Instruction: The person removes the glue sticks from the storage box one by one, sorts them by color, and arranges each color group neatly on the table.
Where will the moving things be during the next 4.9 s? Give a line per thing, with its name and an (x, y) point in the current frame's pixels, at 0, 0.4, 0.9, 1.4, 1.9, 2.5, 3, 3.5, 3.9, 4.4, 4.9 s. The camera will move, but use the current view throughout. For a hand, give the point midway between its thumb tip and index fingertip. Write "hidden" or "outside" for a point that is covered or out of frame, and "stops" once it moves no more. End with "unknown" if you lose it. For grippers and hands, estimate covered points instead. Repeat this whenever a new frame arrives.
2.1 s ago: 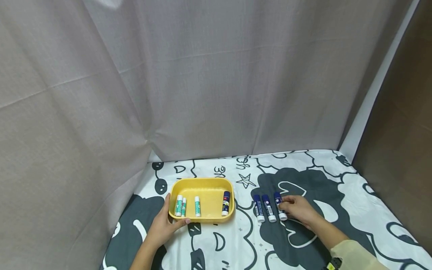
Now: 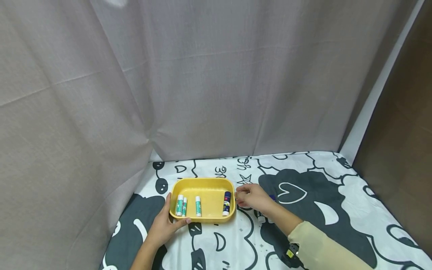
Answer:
blue glue stick: (227, 203) (227, 203) (227, 203) hidden hidden (210, 204) (210, 201) (210, 197) (214, 195) (220, 195) (235, 195)
right hand: (243, 191) (232, 193) (226, 192) (222, 195) (221, 196) (221, 200) (217, 203) (217, 196) (221, 195) (227, 193) (241, 194)

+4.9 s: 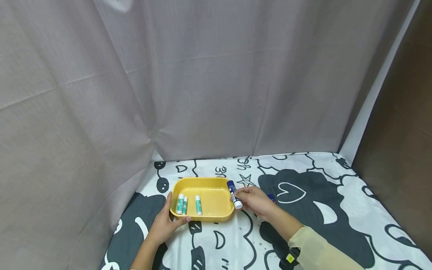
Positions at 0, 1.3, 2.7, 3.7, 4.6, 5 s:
blue glue stick: (234, 194) (262, 196) (284, 203) (282, 207) stops
right hand: (241, 193) (267, 194) (290, 201) (291, 203) (282, 192) (271, 191)

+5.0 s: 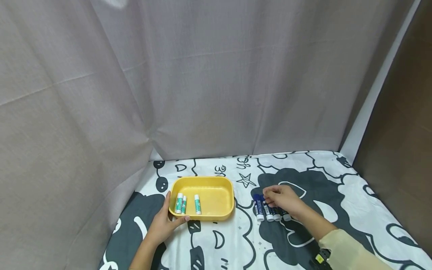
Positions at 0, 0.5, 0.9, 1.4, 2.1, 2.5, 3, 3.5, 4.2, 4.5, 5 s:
green and white glue stick: (198, 204) (198, 204) (198, 204) (198, 204) (198, 204) (198, 204) (188, 205) (185, 204) (186, 204) (190, 202) (198, 199)
right hand: (271, 191) (252, 189) (237, 191) (222, 197) (212, 199) (206, 201) (198, 202) (192, 203) (194, 202) (197, 199) (204, 195)

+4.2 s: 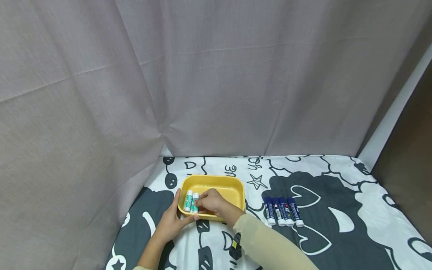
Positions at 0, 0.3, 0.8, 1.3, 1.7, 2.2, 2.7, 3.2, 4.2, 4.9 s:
green and white glue stick: (195, 202) (199, 201) (207, 198) (220, 198) (231, 199) (247, 204) (258, 215) (269, 233) (275, 242) (274, 235)
right hand: (203, 202) (206, 198) (213, 195) (227, 195) (237, 197) (253, 201) (264, 209) (274, 227) (281, 236) (254, 202)

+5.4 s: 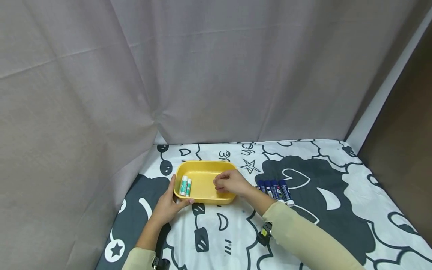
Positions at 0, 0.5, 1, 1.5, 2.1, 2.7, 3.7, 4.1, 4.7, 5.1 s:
green and white glue stick: (184, 185) (184, 185) (184, 185) (180, 184) (180, 183) (184, 184) (206, 179) (214, 180) (230, 186) (242, 191)
right hand: (222, 181) (205, 184) (195, 182) (189, 182) (187, 183) (191, 181) (212, 176) (220, 177) (236, 182) (248, 188)

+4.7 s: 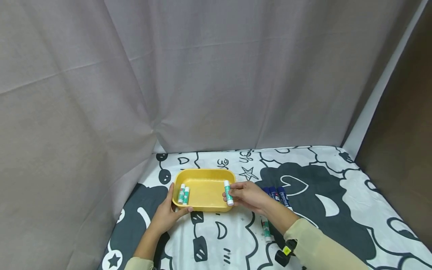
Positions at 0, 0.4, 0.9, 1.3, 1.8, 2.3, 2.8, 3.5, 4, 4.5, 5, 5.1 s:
green and white glue stick: (228, 193) (240, 198) (255, 208) (269, 218) (276, 228) (273, 229) (274, 231) (274, 231) (274, 231) (274, 231) hidden hidden
right hand: (234, 189) (246, 194) (260, 204) (274, 214) (281, 225) (282, 223) (277, 216) (250, 199) (236, 191) (227, 188) (220, 188) (218, 188)

